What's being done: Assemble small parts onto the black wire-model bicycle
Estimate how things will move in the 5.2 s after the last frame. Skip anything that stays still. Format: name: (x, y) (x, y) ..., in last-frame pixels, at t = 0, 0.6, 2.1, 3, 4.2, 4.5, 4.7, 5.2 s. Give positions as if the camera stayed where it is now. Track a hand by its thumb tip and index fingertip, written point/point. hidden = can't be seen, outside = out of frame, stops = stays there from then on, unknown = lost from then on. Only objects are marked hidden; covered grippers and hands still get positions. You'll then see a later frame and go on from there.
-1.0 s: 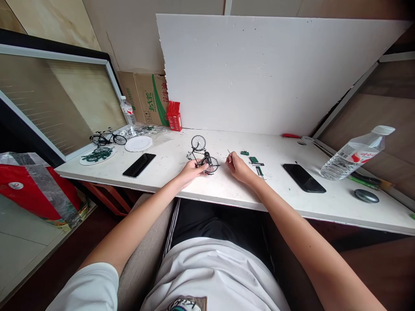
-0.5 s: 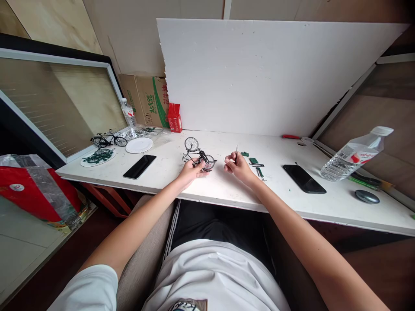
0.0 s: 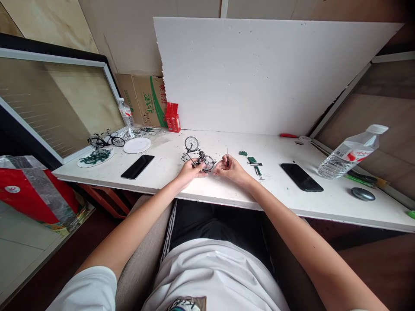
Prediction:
small thin screwdriver: (228, 158) (227, 158) (228, 160) (228, 162) (226, 162) (226, 161) (226, 161) (224, 166)
left hand: (206, 163)/(203, 162) (206, 162)/(202, 162) (211, 173)/(202, 162) (212, 176)/(204, 162) (212, 170)/(204, 163) stops
right hand: (215, 170)/(226, 163) (215, 171)/(227, 164) (215, 171)/(228, 164) (215, 169)/(227, 165) (215, 169)/(225, 167) (216, 168)/(225, 167) (216, 167)/(226, 167) (220, 163)/(220, 169)

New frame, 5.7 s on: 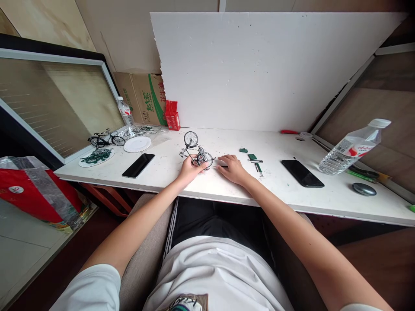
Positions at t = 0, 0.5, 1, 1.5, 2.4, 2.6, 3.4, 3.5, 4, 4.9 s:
right hand: (217, 166)/(217, 161) (220, 157)/(216, 157) (217, 157)/(215, 159) (218, 153)/(217, 155) (212, 165)/(213, 167) (212, 165)/(213, 167) (212, 165)/(213, 167) (213, 165)/(213, 167) (213, 165)/(213, 167) (219, 160)/(219, 163)

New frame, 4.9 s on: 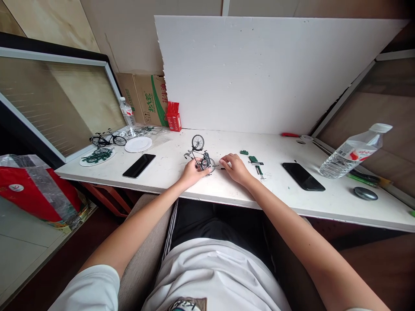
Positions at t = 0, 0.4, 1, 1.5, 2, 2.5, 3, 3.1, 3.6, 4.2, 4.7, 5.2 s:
right hand: (220, 161)/(220, 165) (224, 167)/(225, 171) (218, 164)/(215, 166) (217, 164)/(214, 166) (217, 165)/(215, 166) (217, 165)/(215, 166) (218, 165)/(215, 166) (218, 165)/(215, 166) (217, 165)/(215, 166) (217, 165)/(224, 173) (217, 168)/(218, 168) (218, 169)/(217, 165)

